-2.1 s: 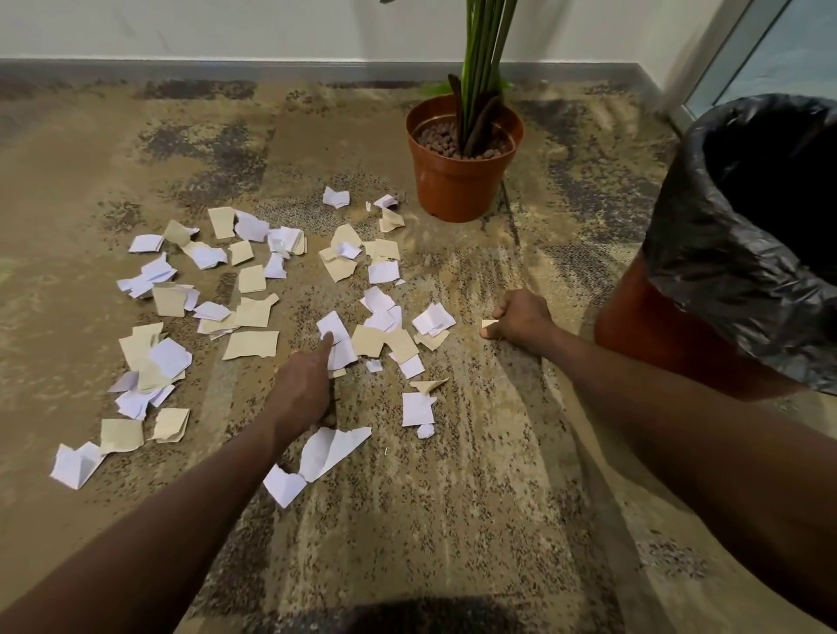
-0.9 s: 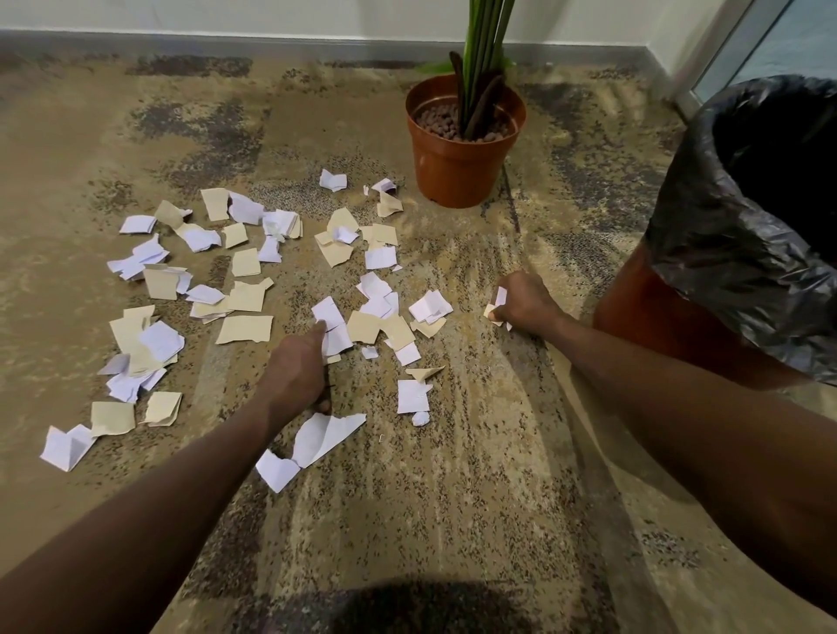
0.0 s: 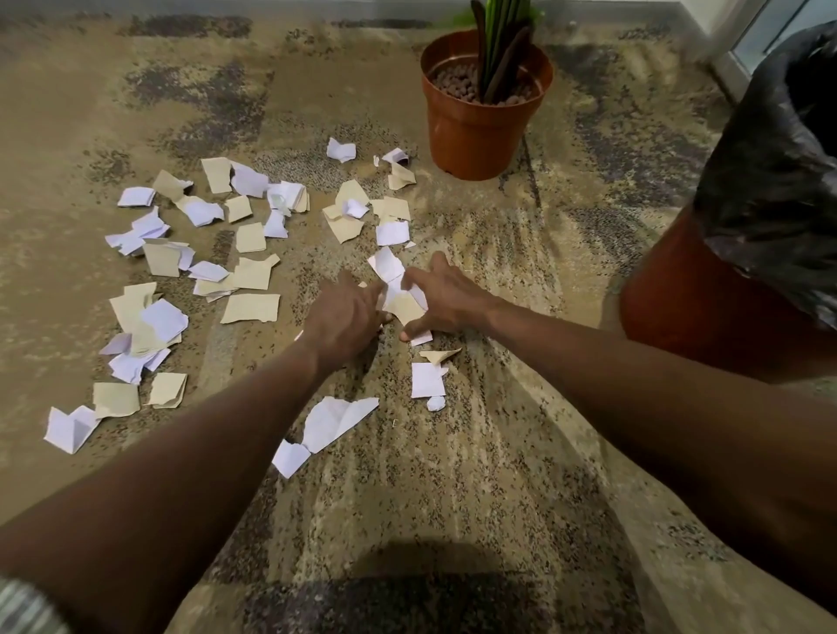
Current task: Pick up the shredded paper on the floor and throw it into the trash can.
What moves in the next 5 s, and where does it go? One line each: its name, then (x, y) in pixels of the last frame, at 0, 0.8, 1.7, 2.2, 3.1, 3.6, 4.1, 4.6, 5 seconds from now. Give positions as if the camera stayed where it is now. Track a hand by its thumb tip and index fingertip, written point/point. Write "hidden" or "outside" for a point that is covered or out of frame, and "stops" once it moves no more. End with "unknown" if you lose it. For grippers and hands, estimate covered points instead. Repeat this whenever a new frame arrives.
bunch of white and beige paper scraps: (411, 307) (449, 274) outside hidden hidden hidden hidden hidden hidden
bunch of white and beige paper scraps: (371, 301) (377, 294) outside hidden hidden hidden hidden hidden hidden
bunch of white paper scraps: (327, 426) (327, 426) (327, 426) (327, 426) (328, 426) (332, 408) (340, 398) (309, 425) (312, 420)
bunch of white and beige paper scraps: (429, 376) (429, 376) (429, 376) (429, 376) (423, 382) (377, 374) (367, 375) (379, 373) (365, 378)
left hand: (385, 311)/(377, 279) (382, 292)/(378, 287) outside (790, 77)/outside (329, 494)/(308, 368) (347, 386)/(300, 312) (357, 428)/(337, 336) (328, 463)/(286, 386) (335, 466)/(289, 389)
right hand: (403, 338)/(407, 287) (455, 286)/(437, 263) outside outside (430, 429)/(409, 368) (374, 291)/(385, 264) (338, 381)/(335, 345) (360, 370)/(363, 317) (355, 427)/(336, 356)

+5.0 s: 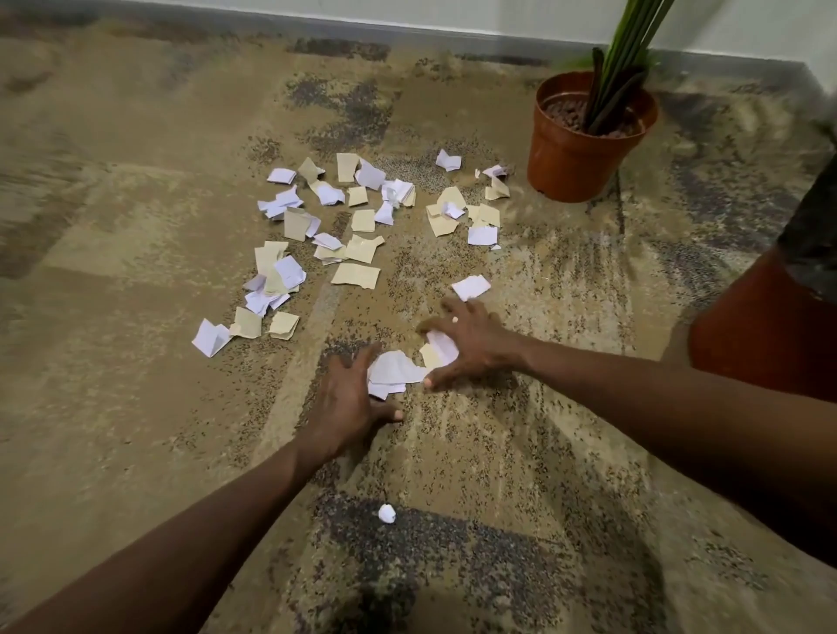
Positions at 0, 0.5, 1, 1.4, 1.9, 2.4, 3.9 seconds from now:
bunch of white paper scraps: (391, 373) (414, 372) (409, 369) (444, 344) (482, 317) (508, 312) outside
bunch of white and beige paper scraps: (439, 349) (455, 352) (501, 347) (536, 329) (548, 337) (556, 346) outside
left hand: (403, 413)/(377, 343) (411, 384)/(405, 363) (396, 361)/(402, 351) (417, 345)/(430, 330) (471, 340)/(469, 335) (489, 333)/(496, 288) outside
right hand: (426, 385)/(418, 326) (454, 368)/(454, 354) (483, 344)/(481, 336) (519, 326)/(515, 322) (529, 330)/(528, 321) (539, 339)/(538, 330) outside

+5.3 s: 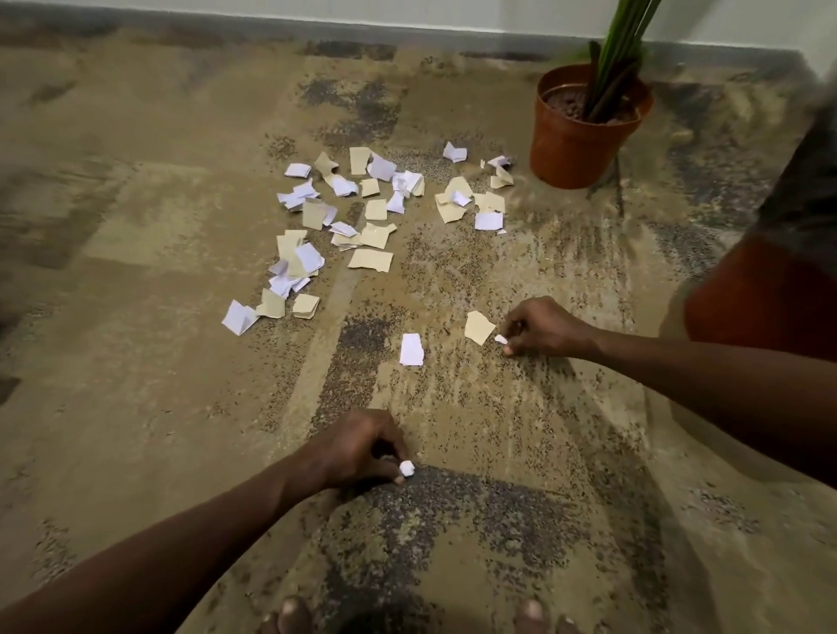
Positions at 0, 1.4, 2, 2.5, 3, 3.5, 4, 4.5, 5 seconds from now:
small crumpled white paper ball: (407, 468) hidden (354, 291) (354, 291) (354, 291) (354, 291) (354, 291) hidden hidden
bunch of white and beige paper scraps: (293, 265) (293, 265) (302, 263) (316, 281) (323, 282) (304, 215) (402, 100) (762, 57) outside
bunch of beige paper scraps: (368, 246) (368, 246) (368, 246) (369, 268) (378, 274) (394, 223) (505, 109) (836, 64) outside
left hand: (406, 482)/(406, 462) (328, 289)/(312, 274) (328, 276)/(298, 245) (335, 281)/(318, 260) (328, 267)/(326, 263) (298, 196)/(296, 197) (391, 77)/(405, 105) (764, 71)/(798, 63) outside
right hand: (508, 354)/(506, 341) (381, 261)/(383, 259) (310, 243)/(303, 230) (371, 303)/(343, 257) (363, 282)/(358, 272) (384, 212)/(376, 206) (501, 82)/(488, 65) outside outside

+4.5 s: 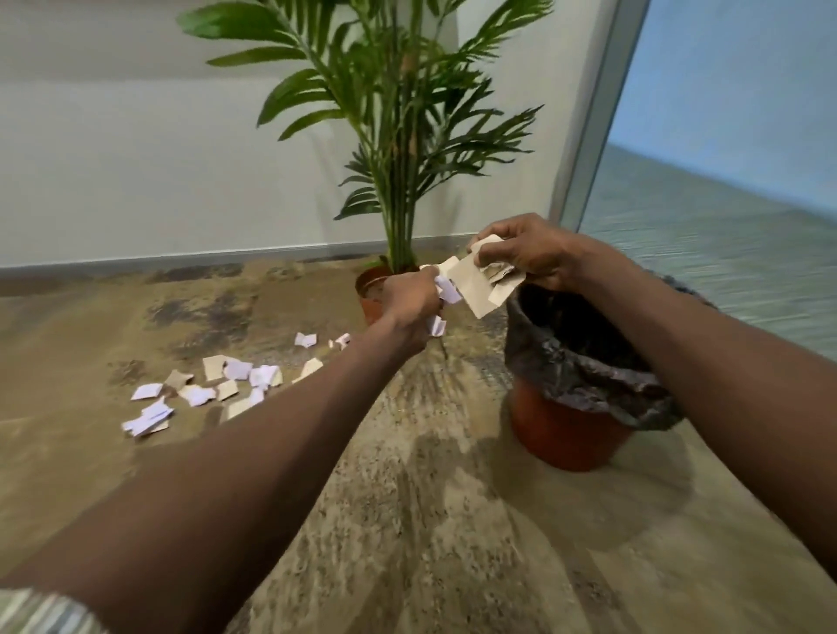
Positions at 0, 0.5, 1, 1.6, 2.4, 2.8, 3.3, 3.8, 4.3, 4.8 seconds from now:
bunch of white and beige paper scraps: (441, 288) (571, 320) hidden hidden hidden hidden hidden hidden hidden hidden
bunch of beige paper scraps: (485, 278) (637, 303) hidden hidden hidden hidden hidden hidden hidden hidden
bunch of white and beige paper scraps: (182, 525) (182, 525) (182, 525) (182, 525) (195, 504) (200, 484) (208, 477) (205, 425) (237, 407) (240, 410)
bunch of white and beige paper scraps: (320, 381) (320, 381) (320, 381) (320, 381) (320, 381) (320, 381) (320, 381) (317, 381) (299, 379) (299, 372)
left hand: (444, 294)/(456, 290) (603, 251)/(594, 276) (538, 232)/(556, 263) (279, 438)/(277, 437) (240, 509)/(187, 482) (215, 484)/(201, 481) (210, 486)/(204, 489) (213, 424)/(206, 426) (236, 407)/(232, 403) (231, 403)/(230, 420)
right hand: (481, 265)/(470, 257) (632, 269)/(625, 259) (588, 248)/(576, 243) (378, 341)/(374, 344) (263, 493)/(259, 463) (262, 447)/(255, 433) (250, 448)/(259, 446) (308, 393)/(335, 362) (289, 391)/(303, 374) (303, 376)/(307, 379)

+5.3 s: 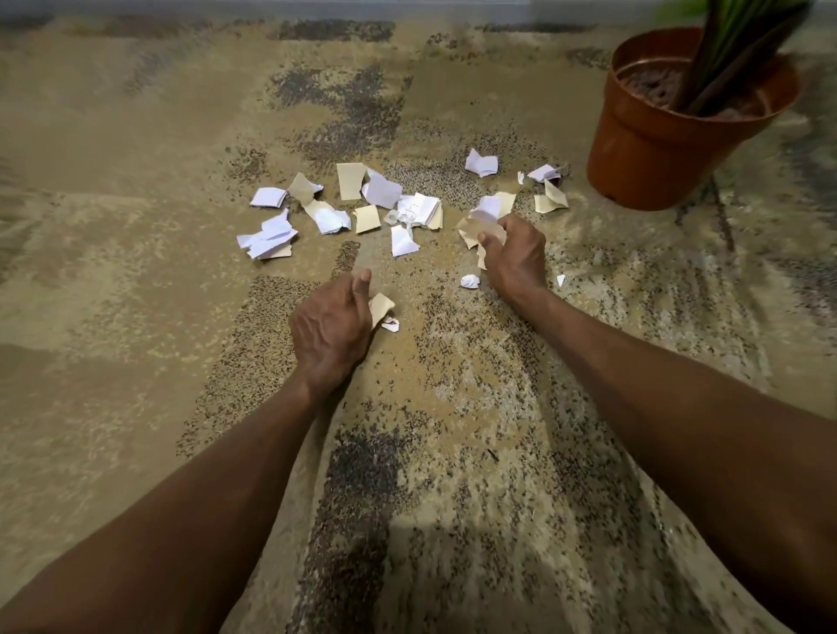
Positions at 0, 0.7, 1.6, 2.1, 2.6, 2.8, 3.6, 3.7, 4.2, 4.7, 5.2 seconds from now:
bunch of white and beige paper scraps: (378, 309) (304, 211) hidden hidden hidden hidden hidden hidden hidden hidden hidden
bunch of white and beige paper scraps: (487, 224) (540, 161) hidden hidden hidden hidden hidden hidden hidden hidden hidden
bunch of white and beige paper scraps: (418, 210) (418, 210) (418, 210) (418, 210) (418, 210) (418, 210) (418, 210) (418, 210) (418, 210) (397, 209) (393, 220)
left hand: (359, 270)/(351, 309) (244, 178)/(304, 234) unknown
right hand: (487, 231)/(495, 226) (526, 173)/(536, 168) unknown

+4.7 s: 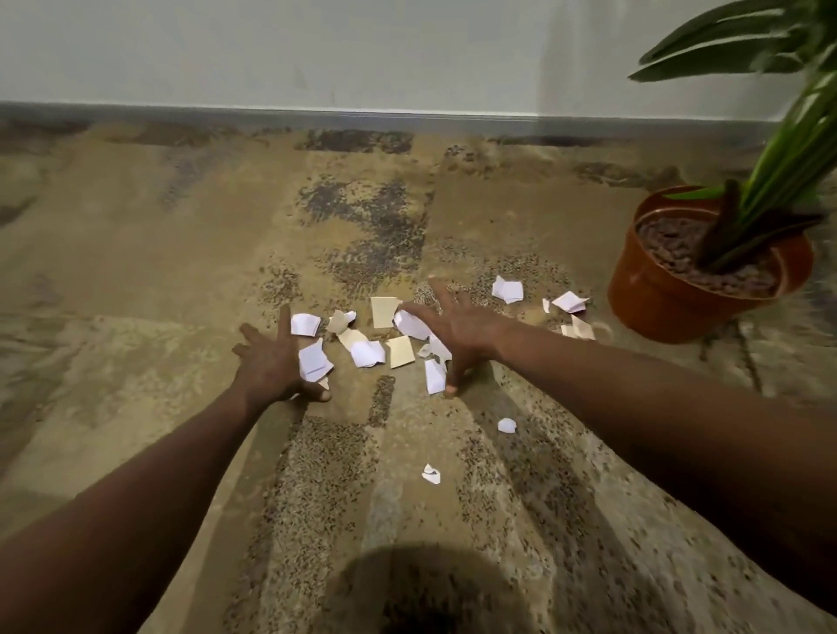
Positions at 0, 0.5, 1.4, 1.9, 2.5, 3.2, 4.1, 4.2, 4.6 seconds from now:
bunch of white paper scraps: (313, 362) (319, 361) (388, 307) (709, 232) outside hidden hidden hidden hidden
bunch of white and beige paper scraps: (430, 340) (425, 344) (496, 286) (774, 225) outside hidden hidden hidden hidden
bunch of white and beige paper scraps: (374, 339) (374, 339) (374, 339) (374, 339) (374, 339) (374, 339) (374, 339) (381, 338) (411, 338)
small bunch of paper scraps: (573, 315) (573, 315) (573, 315) (573, 315) (573, 315) (573, 315) (565, 313) (553, 309) (510, 288)
left hand: (332, 396)/(295, 310) (328, 386)/(325, 347) (408, 319)/(401, 308) (734, 239)/(736, 230) outside outside (352, 352)/(297, 356) (371, 343)/(327, 338) (369, 296)/(345, 285)
right hand: (456, 394)/(406, 300) (432, 384)/(416, 334) (491, 308)/(503, 303) (769, 246)/(804, 245) outside outside (537, 334)/(563, 298) (527, 332)/(542, 314) (495, 290)/(507, 271)

